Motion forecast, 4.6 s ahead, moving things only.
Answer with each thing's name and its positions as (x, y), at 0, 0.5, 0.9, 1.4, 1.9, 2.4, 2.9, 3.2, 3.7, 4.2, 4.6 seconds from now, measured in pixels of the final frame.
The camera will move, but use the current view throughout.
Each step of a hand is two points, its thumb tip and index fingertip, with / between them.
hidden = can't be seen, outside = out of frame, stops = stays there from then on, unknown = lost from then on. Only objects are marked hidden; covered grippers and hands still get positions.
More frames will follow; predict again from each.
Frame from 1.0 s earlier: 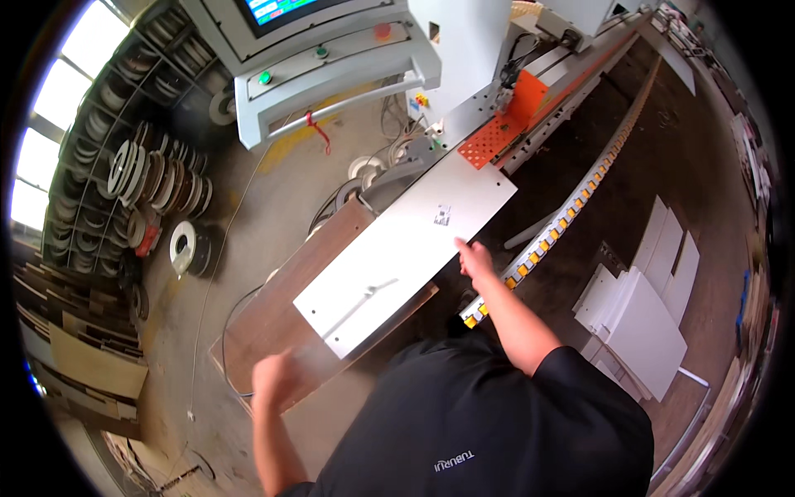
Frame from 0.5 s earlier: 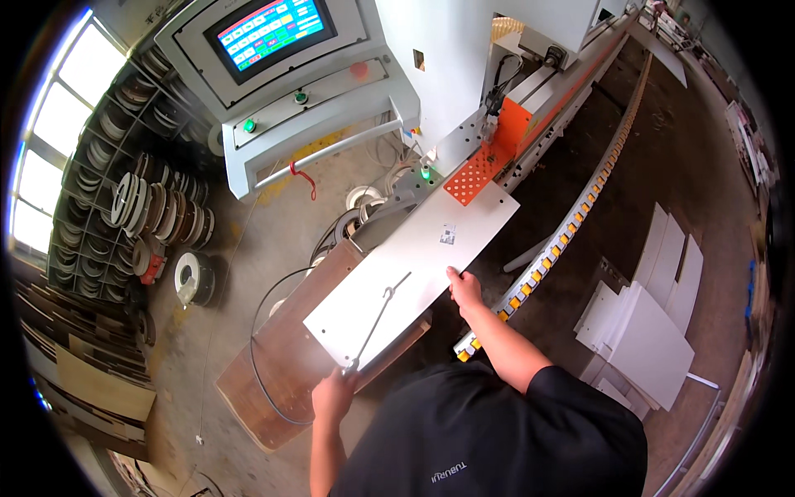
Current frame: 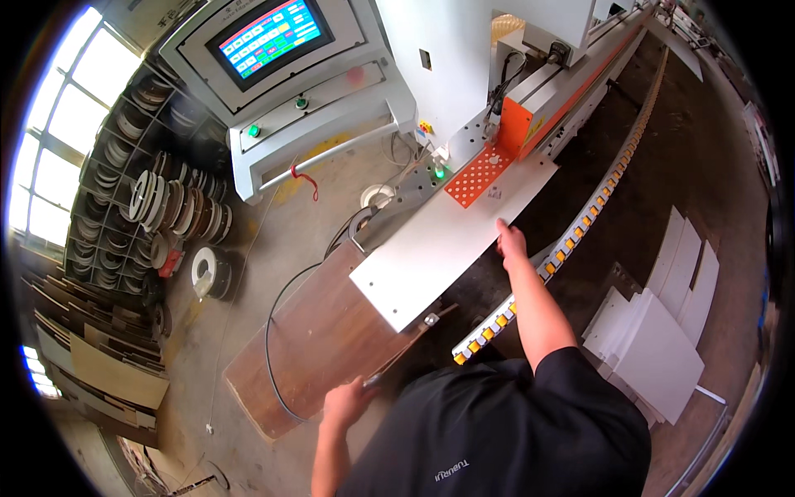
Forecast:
white drilled panel with label: (457, 234) (514, 215) (514, 215) hidden hidden hidden hidden hidden hidden hidden hidden
metal spray gun with long nozzle and hose: (400, 354) (384, 356) (445, 395) (557, 423) (541, 490) (483, 452) (497, 455) (542, 402) (430, 404) (298, 216) (278, 174)
left hand: (376, 391)/(360, 389) (347, 377)/(335, 369) (401, 394)/(404, 382) (532, 436)/(531, 425) (520, 489)/(523, 477) (463, 449)/(468, 437) (482, 454)/(487, 442) (509, 421)/(509, 403) (417, 424)/(413, 410) (311, 243)/(305, 238) (302, 184)/(300, 178)
right hand: (497, 221)/(499, 233) (533, 335)/(524, 335) (500, 445)/(493, 444) (448, 476)/(446, 473) (470, 494)/(464, 490) (459, 484)/(452, 482) (486, 486)/(480, 484) (498, 475)/(492, 473) (546, 451)/(534, 451) (511, 412)/(505, 418) (512, 446)/(505, 451)

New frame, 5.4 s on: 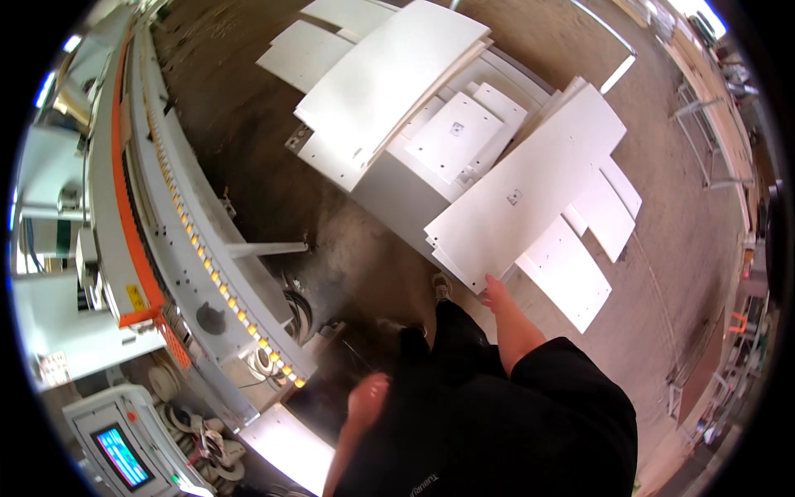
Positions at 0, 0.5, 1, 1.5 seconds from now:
long white drilled panel with label: (529, 186) (529, 186) (497, 226) (419, 292)
left hand: (383, 385)/(384, 379) (387, 350)/(387, 346) (385, 319)/(385, 315) (306, 404)/(322, 403)
right hand: (486, 273)/(484, 280) (483, 279)/(470, 285) (495, 277)/(483, 280) (515, 246)/(508, 254)

